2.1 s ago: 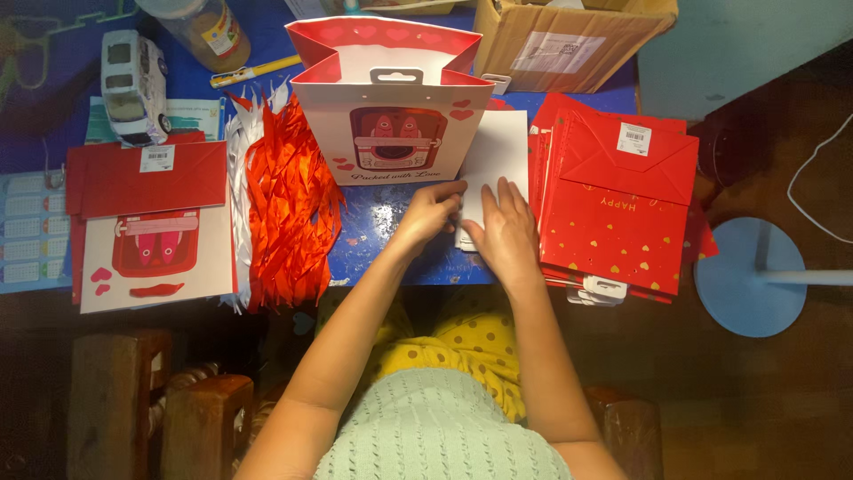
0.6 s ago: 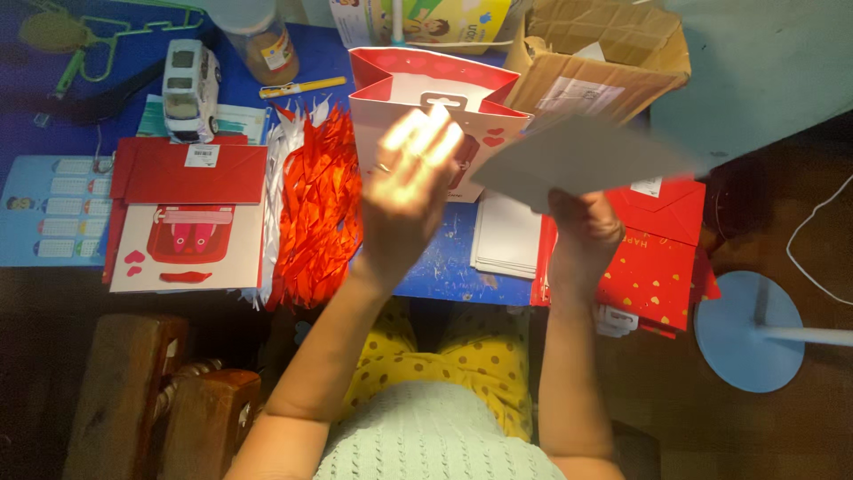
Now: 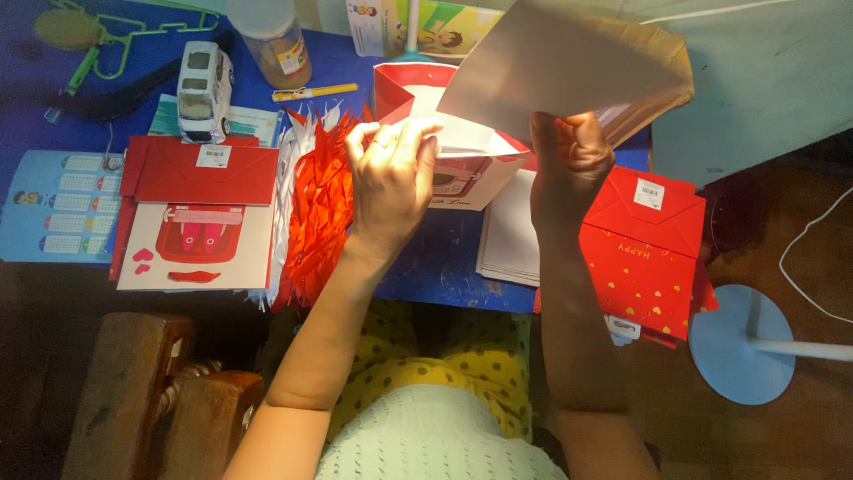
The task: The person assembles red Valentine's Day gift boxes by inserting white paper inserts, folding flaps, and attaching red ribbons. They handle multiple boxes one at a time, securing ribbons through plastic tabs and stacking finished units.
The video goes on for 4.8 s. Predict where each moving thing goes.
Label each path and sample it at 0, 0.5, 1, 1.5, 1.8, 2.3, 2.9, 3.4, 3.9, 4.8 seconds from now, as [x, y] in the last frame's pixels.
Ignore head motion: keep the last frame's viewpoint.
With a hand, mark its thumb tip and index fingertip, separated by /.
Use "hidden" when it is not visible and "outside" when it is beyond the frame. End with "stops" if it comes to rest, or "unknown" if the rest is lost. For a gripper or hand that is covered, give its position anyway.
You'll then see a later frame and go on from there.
red and white suitcase-print gift bag: [446, 140] [479, 184] [453, 201] [440, 182] [437, 177] [463, 154] [475, 175] [452, 172] [440, 174] [435, 174]
white cardboard insert: [560, 73] [479, 187] hidden hidden hidden [477, 184] [477, 184] hidden hidden hidden
white cardboard insert: hidden hidden hidden hidden hidden [477, 126] [560, 207] [553, 199] stops
left hand: [435, 141]/[436, 127] [420, 207]/[418, 171] [420, 263]/[429, 210] [415, 248]/[417, 205] [397, 223]/[394, 173] [385, 187]/[383, 125] [400, 202]/[412, 128] [410, 231]/[426, 166] [391, 225]/[405, 160] [376, 232]/[387, 168]
right hand: [542, 112]/[540, 118] [550, 189]/[544, 189] [450, 175]/[447, 174] [438, 152]/[437, 150] [425, 145]/[424, 140] [544, 160]/[535, 144] [587, 207]/[588, 200] [426, 158]/[428, 143] [402, 162]/[400, 142] [418, 143]/[416, 130]

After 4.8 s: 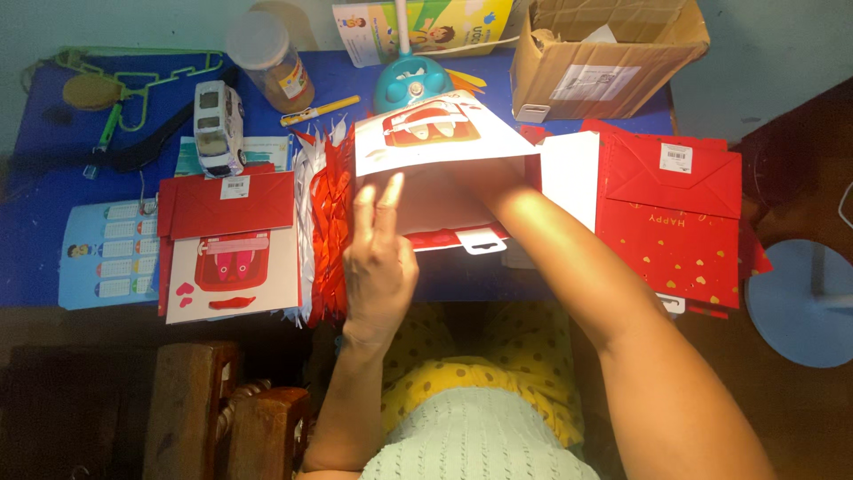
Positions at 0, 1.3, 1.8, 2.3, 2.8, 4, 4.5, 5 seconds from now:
red and white suitcase-print gift bag: [446, 171] [457, 136] [461, 196] [470, 188] [462, 205] [463, 163] [447, 168] [468, 174]
left hand: [395, 237]/[396, 173] [434, 189]/[351, 132] [434, 212]/[389, 143] [511, 216]/[501, 118] [515, 200]/[497, 116] [404, 133]/[360, 77] [462, 252]/[450, 217] [444, 255]/[438, 221]
right hand: [425, 143]/[421, 131] [502, 157]/[548, 103] [492, 210]/[495, 181] [488, 213]/[505, 165] [480, 221]/[490, 181] [462, 277]/[440, 218] [513, 235]/[509, 188] [515, 247]/[509, 201]

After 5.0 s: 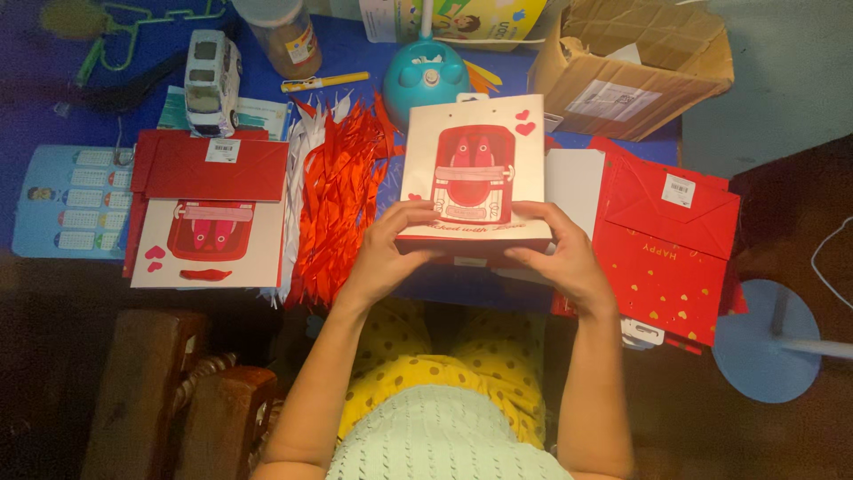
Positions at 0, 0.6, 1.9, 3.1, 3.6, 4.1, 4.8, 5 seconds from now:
red and white suitcase-print gift bag: [473, 176] [465, 207] [469, 218] [483, 206] [495, 222] [510, 229] [482, 195] [466, 187]
left hand: [435, 255]/[435, 219] [431, 241]/[407, 194] [390, 226]/[391, 220] [457, 255]/[463, 235] [461, 262]/[459, 259] [460, 270]/[458, 270] [450, 250]/[448, 248] [441, 252]/[440, 250]
right hand: [509, 258]/[510, 209] [503, 248]/[508, 231] [517, 247]/[504, 238] [482, 268]/[488, 246] [515, 260]/[497, 233] [515, 240]/[510, 229] [466, 271]/[469, 245] [459, 264]/[461, 239]

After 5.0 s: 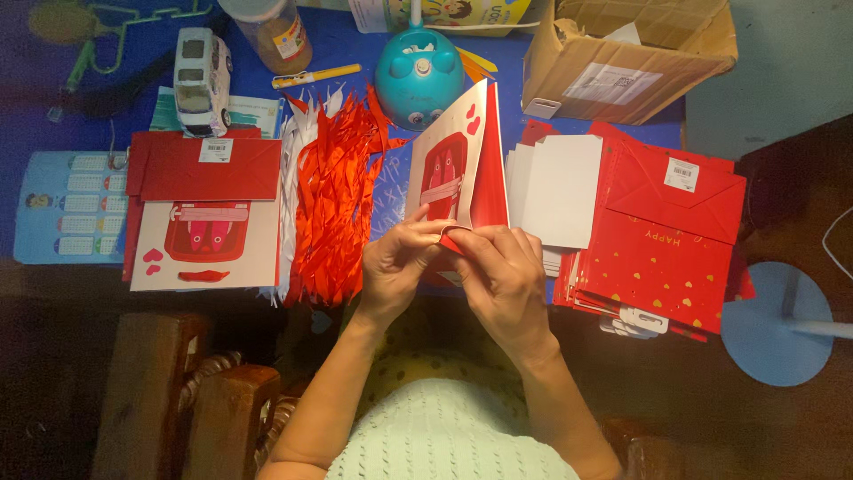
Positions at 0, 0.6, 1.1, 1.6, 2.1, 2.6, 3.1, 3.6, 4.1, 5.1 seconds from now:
red and white suitcase-print gift bag: [460, 180] [487, 214] [502, 195] [486, 191] [504, 186] [447, 203] [465, 225] [468, 216] [480, 262] [435, 225]
left hand: [438, 247]/[436, 245] [449, 264]/[443, 255] [442, 260]/[444, 248] [464, 243]/[461, 224] [433, 222]/[391, 185] [432, 246]/[422, 209] [472, 297]/[452, 232] [431, 276]/[459, 250] [421, 297]/[426, 297] [488, 263]/[480, 235]
right hand: [456, 259]/[456, 233] [476, 245]/[480, 240] [469, 232]/[479, 232] [479, 260]/[497, 231] [534, 233]/[575, 194] [467, 262]/[487, 222] [492, 234]/[487, 217] [524, 236]/[519, 204] [569, 227]/[542, 214] [509, 227]/[504, 207]

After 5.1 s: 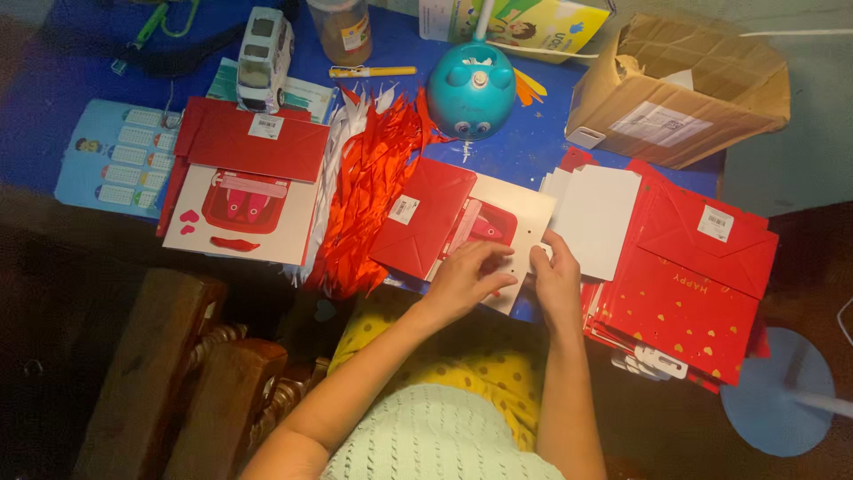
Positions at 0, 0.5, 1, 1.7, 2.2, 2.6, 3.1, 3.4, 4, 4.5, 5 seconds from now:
red ribbon: hidden hidden hidden [453, 221] [530, 284] [509, 266] [535, 286] [558, 301] [496, 263] [493, 244] [466, 232]
left hand: [511, 278]/[507, 250] [515, 266]/[509, 242] [500, 227]/[504, 217] [496, 241]/[495, 226] [488, 247]/[495, 236] [490, 247]/[495, 237] [489, 248]/[491, 240] [489, 245]/[491, 238] [486, 259]/[490, 254] [478, 255]/[481, 253] [424, 206]/[425, 202]
right hand: [535, 247]/[532, 227] [524, 251]/[530, 222] [398, 181]/[402, 175] [518, 194]/[520, 190] [622, 251]/[601, 243] [527, 254]/[522, 246] [535, 246]/[535, 243] [499, 258]/[503, 255] [497, 260]/[499, 257] [503, 251]/[511, 236] [514, 259]/[501, 241]

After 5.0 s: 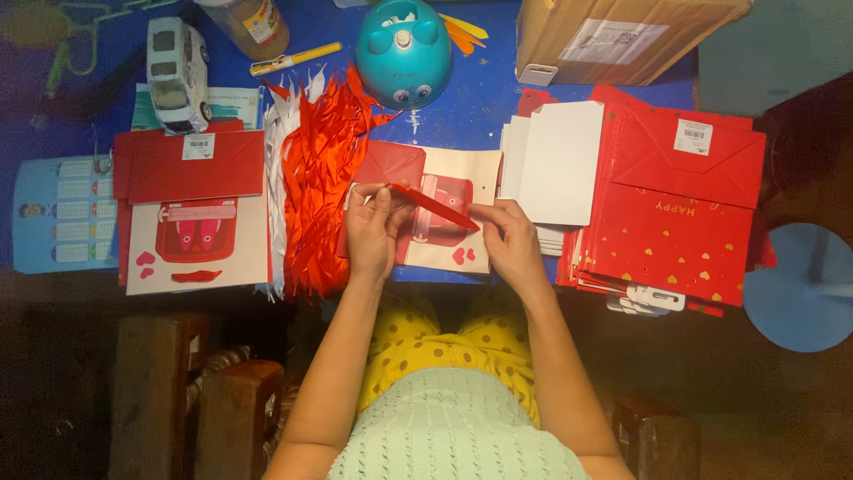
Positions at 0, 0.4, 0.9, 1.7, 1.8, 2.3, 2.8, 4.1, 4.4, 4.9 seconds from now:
red and white suitcase-print gift bag: [426, 207] [430, 207] [426, 206] [415, 208] [415, 208] [414, 206] [416, 207] [419, 210] [421, 210] [415, 221]
red ribbon: [433, 207] [436, 209] [432, 212] [462, 233] [462, 233] [461, 230] [460, 217] hidden hidden hidden
left hand: [383, 191]/[384, 186] [385, 177]/[388, 171] [415, 164]/[423, 155] [475, 181]/[462, 171] [476, 181]/[464, 171] [478, 177]/[473, 171] [468, 170]/[468, 176] [465, 216]/[473, 181] [460, 214]/[464, 167] [482, 231]/[487, 182]
right hand: [489, 223]/[472, 207] [492, 226]/[475, 222] [493, 235]/[470, 235] [487, 225]/[493, 185] [486, 226]/[491, 186] [483, 191]/[481, 186] [515, 178]/[508, 176] [480, 213]/[474, 222] [499, 185]/[469, 189] [519, 201]/[496, 161]

